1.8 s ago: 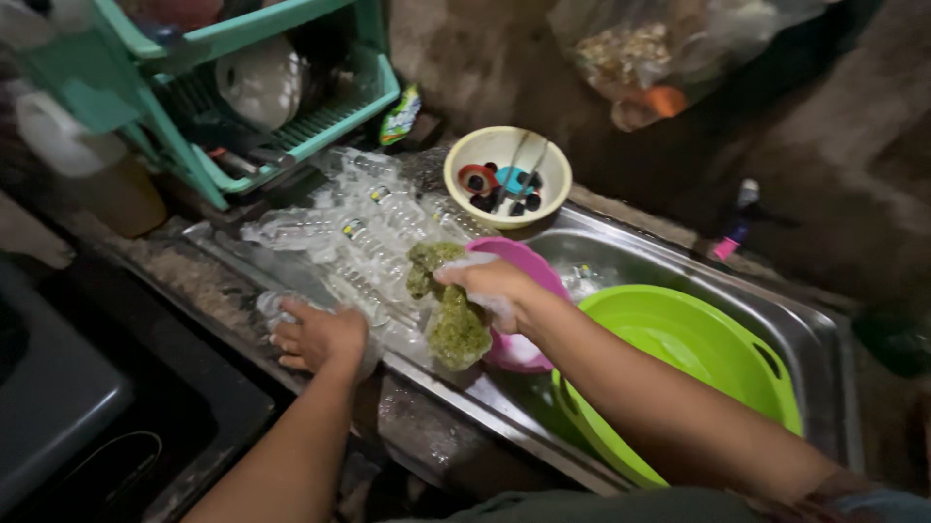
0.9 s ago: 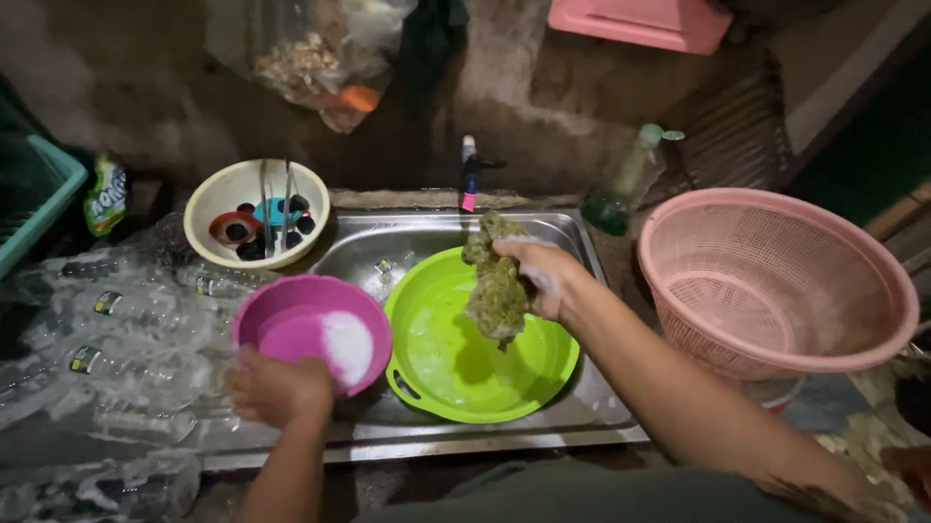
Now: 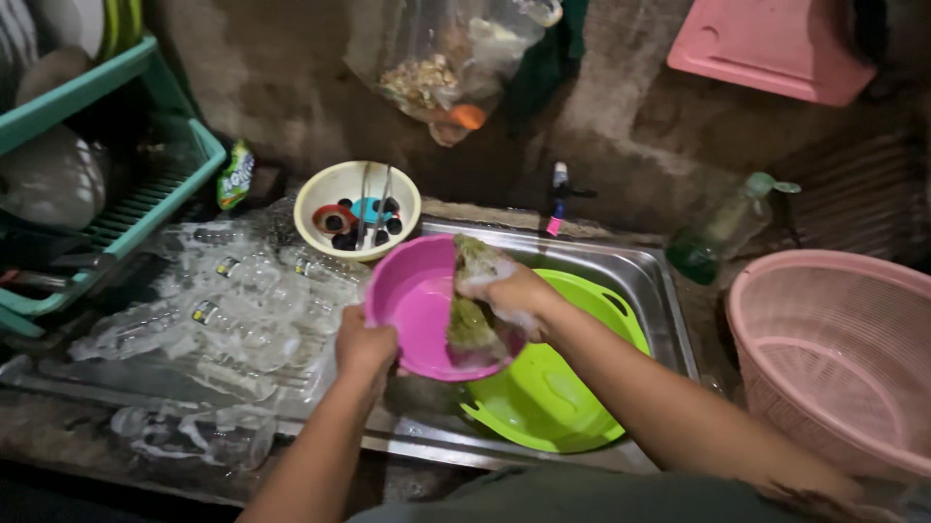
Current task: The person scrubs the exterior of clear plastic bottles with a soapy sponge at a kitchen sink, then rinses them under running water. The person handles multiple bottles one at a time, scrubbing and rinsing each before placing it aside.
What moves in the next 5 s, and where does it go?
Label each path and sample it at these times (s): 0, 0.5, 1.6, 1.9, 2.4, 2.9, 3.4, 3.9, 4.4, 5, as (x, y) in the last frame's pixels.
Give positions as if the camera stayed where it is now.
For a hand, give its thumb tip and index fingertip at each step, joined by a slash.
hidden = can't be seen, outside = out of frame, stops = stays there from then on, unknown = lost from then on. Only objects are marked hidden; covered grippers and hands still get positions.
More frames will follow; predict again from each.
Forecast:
green soapy sponge: (473, 302) (534, 283) (731, 460) (733, 467) (726, 456) (778, 441) (797, 412) (655, 347) (666, 354) (735, 471)
magenta plastic basin: (442, 308) (562, 298) (762, 470) (750, 469) (752, 470) (759, 481) (744, 462) stops
left hand: (388, 334)/(377, 312) (486, 303)/(479, 276) (699, 422)/(698, 404) (697, 427)/(692, 408) (688, 423)/(663, 390) (762, 395)/(740, 375) (851, 413)/(811, 387) (641, 306)/(642, 299) (594, 297)/(600, 298) (638, 340)/(623, 309)
right hand: (462, 285)/(458, 278) (524, 328)/(543, 262) (746, 474)/(762, 434) (765, 485)/(763, 462) (755, 494)/(733, 425) (805, 422)/(793, 422) (808, 382)/(806, 392) (672, 302)/(648, 305) (663, 306)/(642, 319) (692, 390)/(710, 369)

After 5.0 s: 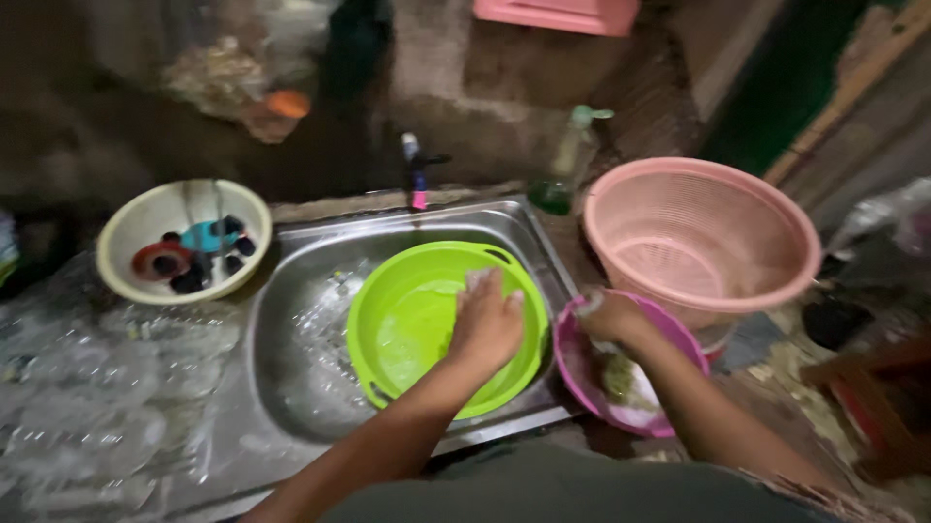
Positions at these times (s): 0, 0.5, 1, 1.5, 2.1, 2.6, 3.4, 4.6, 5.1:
green soapy sponge: (617, 372) (609, 354) stops
clear plastic bottle: (329, 363) (316, 381) (302, 400) (313, 400) (294, 356) (395, 341) (470, 330) stops
clear plastic bottle: (329, 302) (329, 302) (329, 302) (329, 302) (329, 302) (329, 302) (329, 302) (306, 339) (280, 349)
left hand: (515, 294)/(494, 267) (293, 344)/(270, 326) (288, 379)/(274, 387) (282, 376)/(295, 375) (277, 332)/(287, 333) (364, 316)/(378, 314) (359, 323)/(369, 330) (300, 323)/(289, 327) (279, 329)/(234, 331)
right hand: (570, 319)/(579, 295) (314, 368)/(304, 305) (290, 416)/(282, 358) (287, 404)/(306, 356) (278, 363)/(290, 314) (379, 351)/(407, 294) (388, 341)/(404, 308) (297, 310)/(286, 319) (264, 323)/(264, 333)

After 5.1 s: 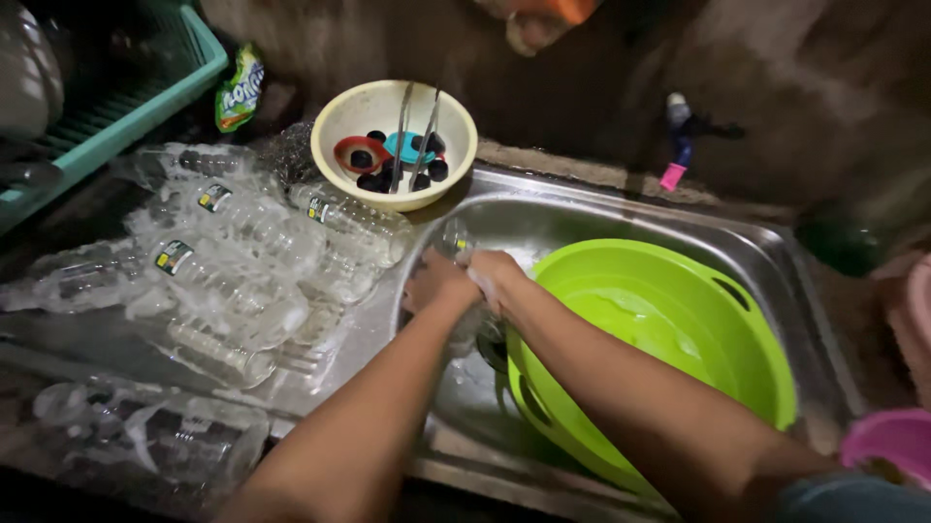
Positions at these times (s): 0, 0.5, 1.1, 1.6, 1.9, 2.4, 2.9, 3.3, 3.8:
clear plastic bottle: (463, 291) (566, 332) (626, 399) stops
clear plastic bottle: hidden (591, 335) (591, 335) (486, 288) (476, 291) (479, 249) (919, 224) hidden hidden
left hand: (479, 271)/(433, 254) (601, 347)/(553, 309) (522, 299)/(507, 290) (464, 251)/(484, 265) (472, 267)/(483, 283) (481, 268)/(483, 275) (648, 313)/(629, 297) (762, 353)/(748, 349) (850, 320)/(813, 321)
right hand: (459, 258)/(454, 268) (569, 308)/(569, 305) (546, 267)/(539, 277) (478, 239)/(466, 253) (471, 253)/(464, 266) (475, 258)/(484, 264) (647, 282)/(630, 297) (746, 329)/(733, 337) (923, 351)/(891, 353)

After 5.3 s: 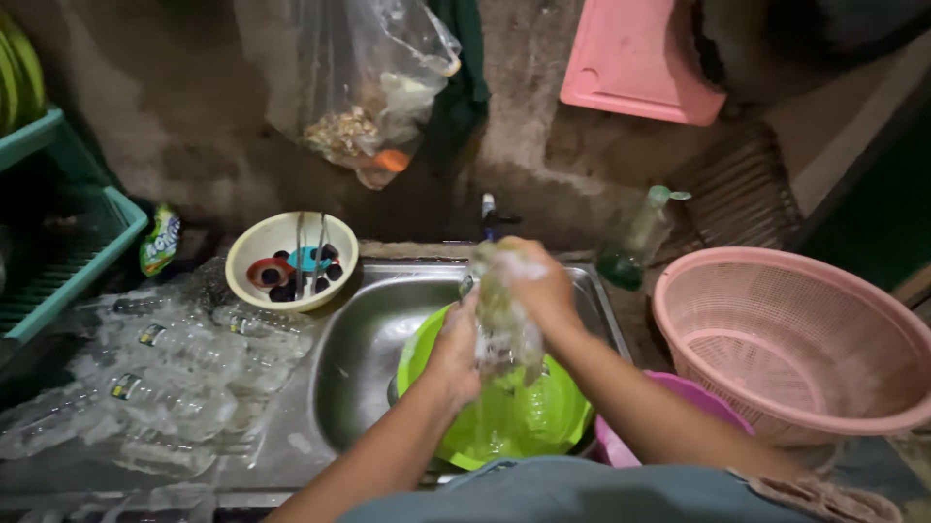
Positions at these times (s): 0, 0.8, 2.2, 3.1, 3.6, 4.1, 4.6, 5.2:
green soapy sponge: (502, 279) (510, 279) (510, 234) (502, 250) (434, 281) (436, 282) (477, 269) (555, 321)
clear plastic bottle: (503, 320) (483, 292) (471, 305) (475, 315) (452, 313) (460, 314) (478, 312) (486, 309)
left hand: (479, 284)/(496, 291) (468, 260)/(472, 260) (446, 260)/(503, 294) (475, 258)/(495, 282) (426, 254)/(462, 264) (458, 259)/(482, 264) (463, 267)/(487, 290) (504, 324)/(483, 297)
right hand: (503, 268)/(502, 246) (497, 231)/(483, 235) (501, 214)/(492, 216) (497, 223)/(492, 224) (424, 303)/(441, 247) (435, 319)/(436, 256) (478, 295)/(479, 255) (555, 340)/(548, 318)

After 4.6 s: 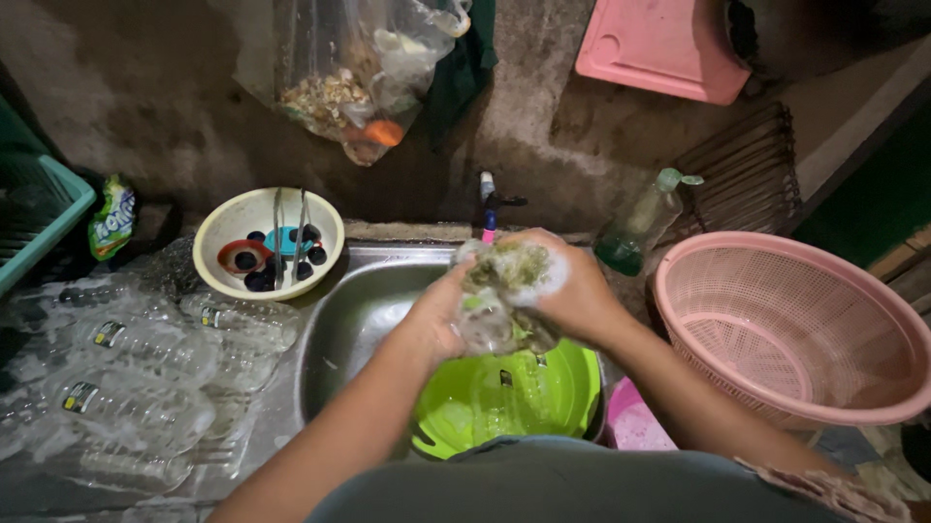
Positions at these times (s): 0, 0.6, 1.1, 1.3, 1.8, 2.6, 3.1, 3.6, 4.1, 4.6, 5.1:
green soapy sponge: (509, 270) (582, 321) (663, 429) stops
clear plastic bottle: (492, 308) (501, 307) (505, 300) (494, 275) (458, 258) (311, 317) (226, 398) (218, 413) (254, 425) stops
left hand: (474, 257)/(499, 282) (522, 322)/(496, 290) (525, 315)/(485, 273) (513, 302)/(465, 235) (490, 299)/(461, 224) (314, 372)/(214, 317) (231, 442)/(152, 420) (222, 446)/(131, 426) (200, 429)/(125, 386) (451, 339)/(428, 268) (570, 330)/(557, 267)
right hand: (502, 295)/(501, 248) (576, 338)/(565, 312) (618, 361)/(608, 333) (556, 288)/(569, 238) (495, 300)/(514, 234) (301, 344)/(316, 287) (212, 449)/(203, 380) (209, 452)/(189, 391) (219, 426)/(204, 354) (455, 338)/(474, 261) (573, 329)/(600, 267)

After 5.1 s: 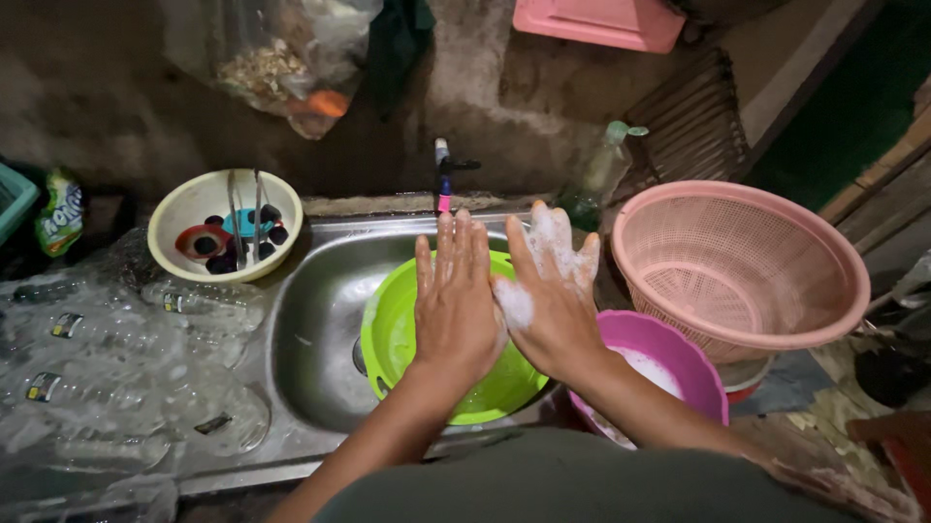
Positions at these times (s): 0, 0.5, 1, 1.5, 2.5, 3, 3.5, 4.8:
green soapy sponge: (594, 371) (594, 371) (594, 371) (594, 371) (588, 377) (539, 226) (397, 175) (417, 178)
clear plastic bottle: (446, 370) (446, 370) (462, 364) (463, 344) (500, 260) (472, 245) (445, 237) (434, 251)
left hand: (491, 283)/(474, 222) (436, 335)/(434, 333) (455, 361)/(457, 371) (462, 323)/(465, 338) (509, 277)/(487, 246) (457, 223)/(456, 231) (413, 202)/(427, 203) (418, 217)/(438, 210)
right hand: (492, 281)/(516, 219) (494, 319)/(493, 297) (467, 372)/(485, 353) (462, 347)/(477, 324) (591, 394)/(584, 360) (528, 200)/(532, 172) (423, 157)/(423, 135) (413, 144)/(425, 125)

